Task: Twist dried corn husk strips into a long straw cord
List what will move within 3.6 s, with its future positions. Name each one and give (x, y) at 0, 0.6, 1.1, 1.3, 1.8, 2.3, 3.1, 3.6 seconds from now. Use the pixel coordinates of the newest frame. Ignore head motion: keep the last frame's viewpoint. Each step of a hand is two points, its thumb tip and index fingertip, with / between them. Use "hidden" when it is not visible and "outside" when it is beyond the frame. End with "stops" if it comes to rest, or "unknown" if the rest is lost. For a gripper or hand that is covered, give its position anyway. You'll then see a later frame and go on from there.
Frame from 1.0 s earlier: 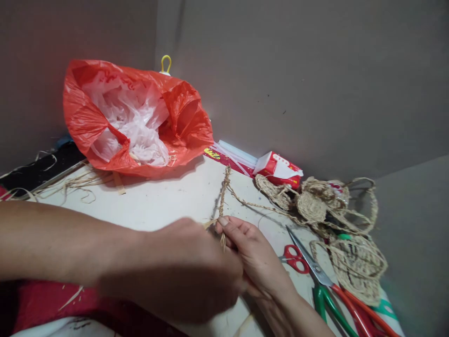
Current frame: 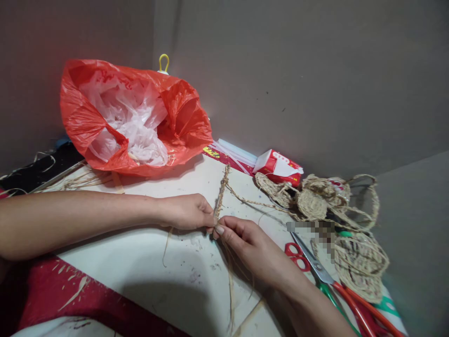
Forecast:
left hand: (217, 224)/(211, 236) (220, 224)/(213, 233) (225, 227)/(217, 235) (228, 225)/(217, 233) (229, 226)/(218, 236) (230, 224)/(220, 233) (199, 254)/(203, 250) (217, 286)/(212, 269)
right hand: (213, 227)/(214, 240) (215, 230)/(217, 251) (197, 263)/(195, 275) (193, 308)/(206, 333) (215, 215)/(217, 238) (221, 216)/(236, 240) (208, 221)/(220, 243) (214, 221)/(218, 238)

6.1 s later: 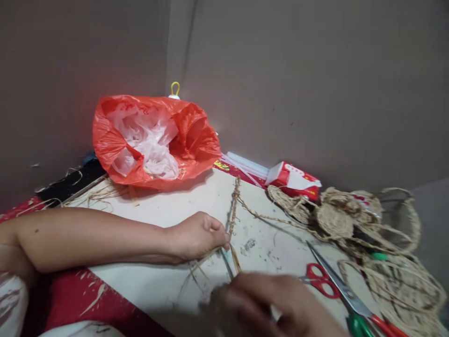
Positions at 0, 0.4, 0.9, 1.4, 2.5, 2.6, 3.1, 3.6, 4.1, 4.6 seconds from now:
braided corn husk cord: (233, 212) (234, 210) (243, 210) (266, 209) (255, 212) (254, 211) (243, 210) (241, 209) (249, 206) (247, 207)
dried corn husk strip: (267, 335) (267, 335) (267, 335) (267, 335) (178, 282) (176, 286) (151, 299) (183, 259) (219, 278) (242, 285)
left hand: (233, 241)/(226, 250) (240, 245)/(230, 253) (236, 240)/(225, 253) outside outside outside (233, 243)/(211, 245) (236, 198)/(214, 194) (267, 222)/(241, 216) (243, 223)/(238, 212)
right hand: (235, 265)/(251, 300) (224, 232)/(232, 257) (230, 232)/(252, 258) (250, 222)/(269, 250) (242, 227)/(256, 254) (243, 228)/(257, 254) (237, 228)/(250, 254) (236, 229)/(249, 255) (239, 224)/(248, 252) (240, 225)/(250, 250)

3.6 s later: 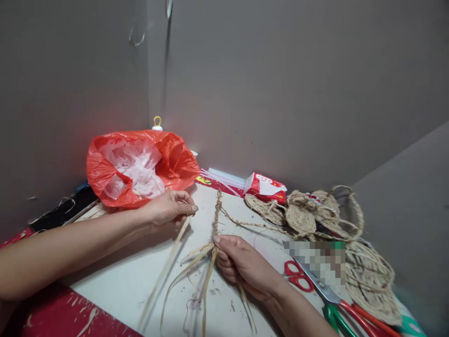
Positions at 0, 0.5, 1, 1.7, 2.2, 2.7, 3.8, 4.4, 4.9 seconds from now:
dried corn husk strip: (167, 265) (199, 279) (217, 282) (197, 280) (205, 282) (198, 280) (192, 287) hidden hidden
thin dried corn husk strip: hidden hidden hidden hidden hidden hidden hidden (184, 204) (174, 211)
left hand: (207, 208)/(192, 207) (235, 226)/(217, 225) (217, 229)/(214, 221) (215, 237)/(214, 229) (214, 231)/(214, 230) (216, 234)/(212, 233) (210, 241)/(210, 240) (187, 158)/(192, 166) unknown
right hand: (212, 235)/(226, 258) (215, 231)/(225, 255) (215, 232)/(227, 253) (211, 233)/(220, 255) (212, 232)/(216, 252) (211, 234)/(216, 254) (209, 235)/(221, 256) stops

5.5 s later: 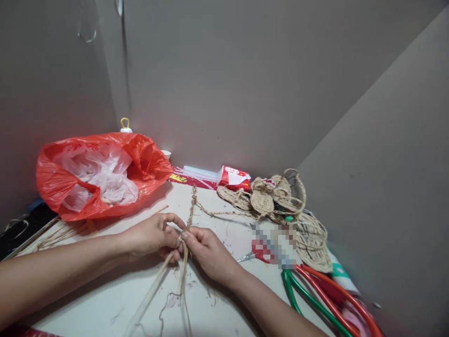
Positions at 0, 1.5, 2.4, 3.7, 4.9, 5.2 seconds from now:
braided corn husk cord: (192, 212) (186, 211) (184, 214) (183, 217) stops
left hand: (186, 244)/(184, 230) (182, 221)/(174, 231) (181, 229)/(179, 233) (175, 240)/(183, 242) (180, 247)/(183, 242) (177, 242)/(179, 252)
right hand: (180, 231)/(183, 251) (182, 230)/(189, 250) (183, 233)/(192, 251) (179, 244)/(185, 260) (176, 236)/(190, 252) (176, 240)/(190, 255)

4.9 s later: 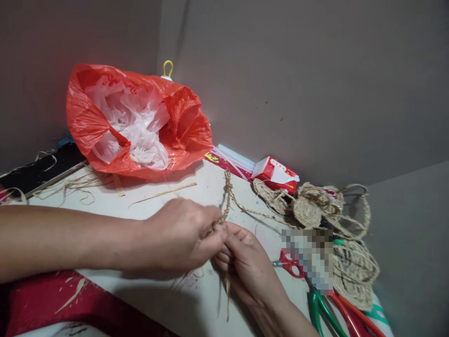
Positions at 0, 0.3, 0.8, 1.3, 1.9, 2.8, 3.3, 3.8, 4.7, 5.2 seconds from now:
left hand: (218, 235)/(218, 228) (210, 226)/(209, 237) (209, 227)/(206, 240) (217, 233)/(208, 244) (212, 231)/(207, 243) (218, 233)/(207, 239) (220, 233)/(208, 240) (214, 225)/(206, 238) (210, 271)/(201, 279) (212, 228)/(211, 243)
right hand: (216, 222)/(224, 242) (213, 225)/(223, 244) (211, 229)/(210, 244) (208, 232)/(206, 247) (213, 231)/(219, 250) (199, 294)/(221, 318) (214, 225)/(218, 250) (217, 223)/(230, 249) (216, 225)/(215, 242) (213, 229)/(211, 246)

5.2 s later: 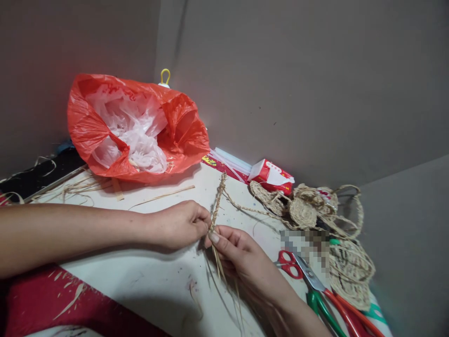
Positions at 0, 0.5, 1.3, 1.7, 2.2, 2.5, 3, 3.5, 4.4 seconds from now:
thin dried corn husk strip: (163, 196) (163, 196) (163, 196) (163, 196) (163, 196) (163, 196) (163, 196) (167, 192) (152, 235)
left hand: (210, 230)/(209, 245) (211, 233)/(204, 247) (213, 235)/(204, 243) (216, 240)/(206, 244) (218, 239)/(208, 246) (218, 242)/(211, 248) (212, 230)/(206, 243) (191, 187)/(183, 189) (210, 237)/(204, 231)
right hand: (211, 230)/(209, 247) (208, 235)/(210, 253) (203, 243)/(206, 269) (195, 275)/(196, 288) (217, 224)/(214, 246) (211, 229)/(222, 258) (214, 228)/(231, 254) (216, 228)/(231, 252) (223, 223)/(236, 250)

